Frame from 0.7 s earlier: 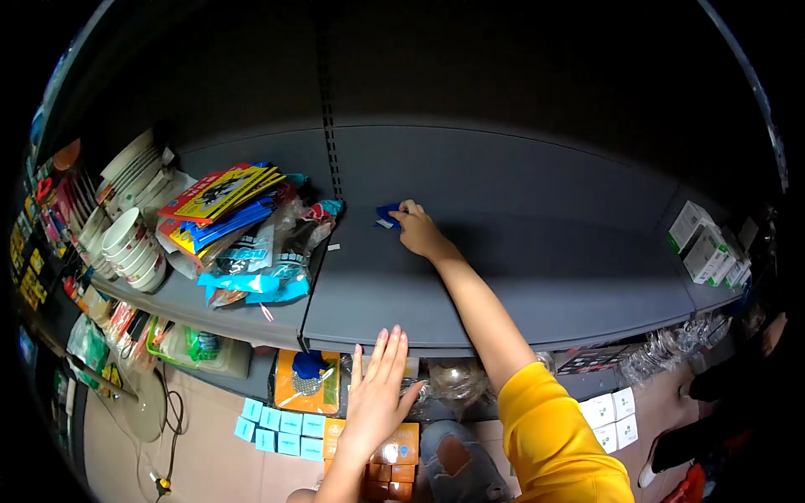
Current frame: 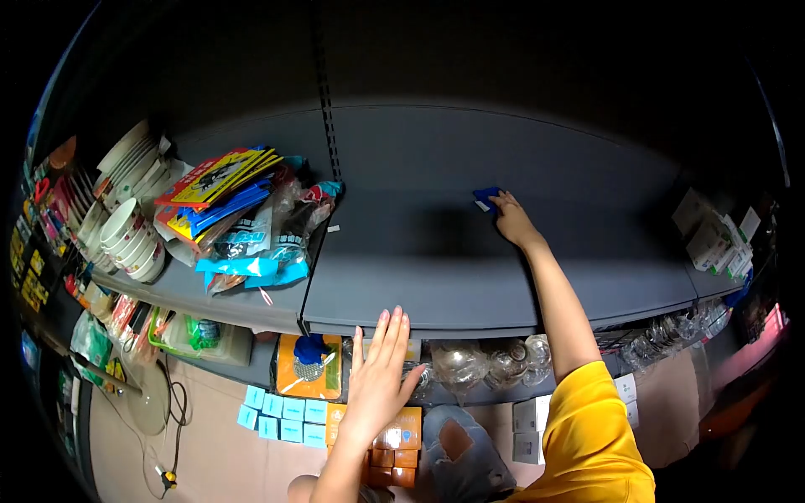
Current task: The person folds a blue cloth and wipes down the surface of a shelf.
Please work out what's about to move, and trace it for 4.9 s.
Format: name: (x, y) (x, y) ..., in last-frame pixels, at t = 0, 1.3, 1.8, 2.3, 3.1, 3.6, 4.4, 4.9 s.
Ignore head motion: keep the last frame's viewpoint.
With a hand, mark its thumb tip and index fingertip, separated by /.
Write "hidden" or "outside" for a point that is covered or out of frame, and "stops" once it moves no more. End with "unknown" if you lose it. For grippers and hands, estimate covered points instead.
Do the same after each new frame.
blue cloth: (487, 199) (562, 283) (483, 306) (471, 368) (463, 386) (470, 387) (433, 405) (437, 410)
right hand: (499, 217)/(489, 196) (577, 310)/(570, 285) (498, 343)/(487, 313) (499, 377)/(477, 349) (480, 390)/(466, 363) (485, 399)/(487, 374) (449, 402)/(437, 382) (451, 411)/(447, 397)

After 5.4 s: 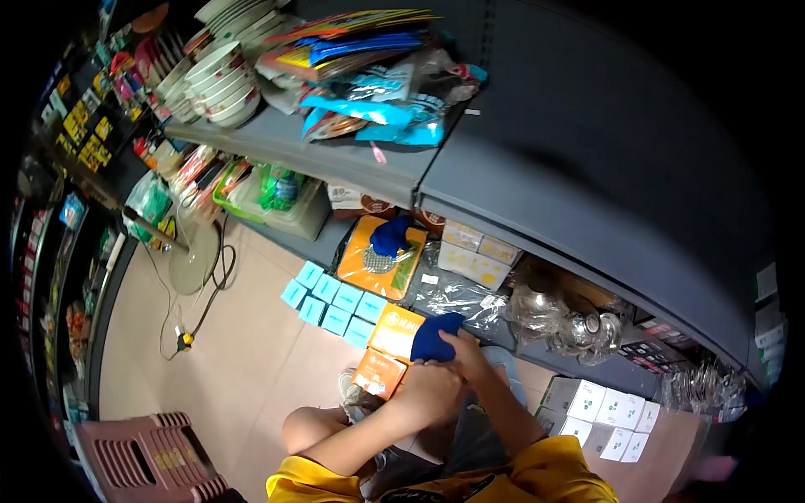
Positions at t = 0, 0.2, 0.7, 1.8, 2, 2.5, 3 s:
blue cloth: (435, 337) (431, 327) (463, 334) (484, 375) (496, 388) (513, 390) (733, 390)
left hand: (469, 385)/(443, 380) (457, 391)/(437, 394) (460, 399)/(449, 400) (458, 374)/(445, 370) (473, 381)/(464, 378) (500, 379)/(502, 363) (621, 404)/(623, 392)
right hand: (441, 331)/(439, 329) (436, 319)/(434, 317) (470, 323)/(468, 321) (498, 359)/(483, 366) (510, 376)/(494, 377) (511, 400)/(513, 388) (727, 387)/(735, 377)

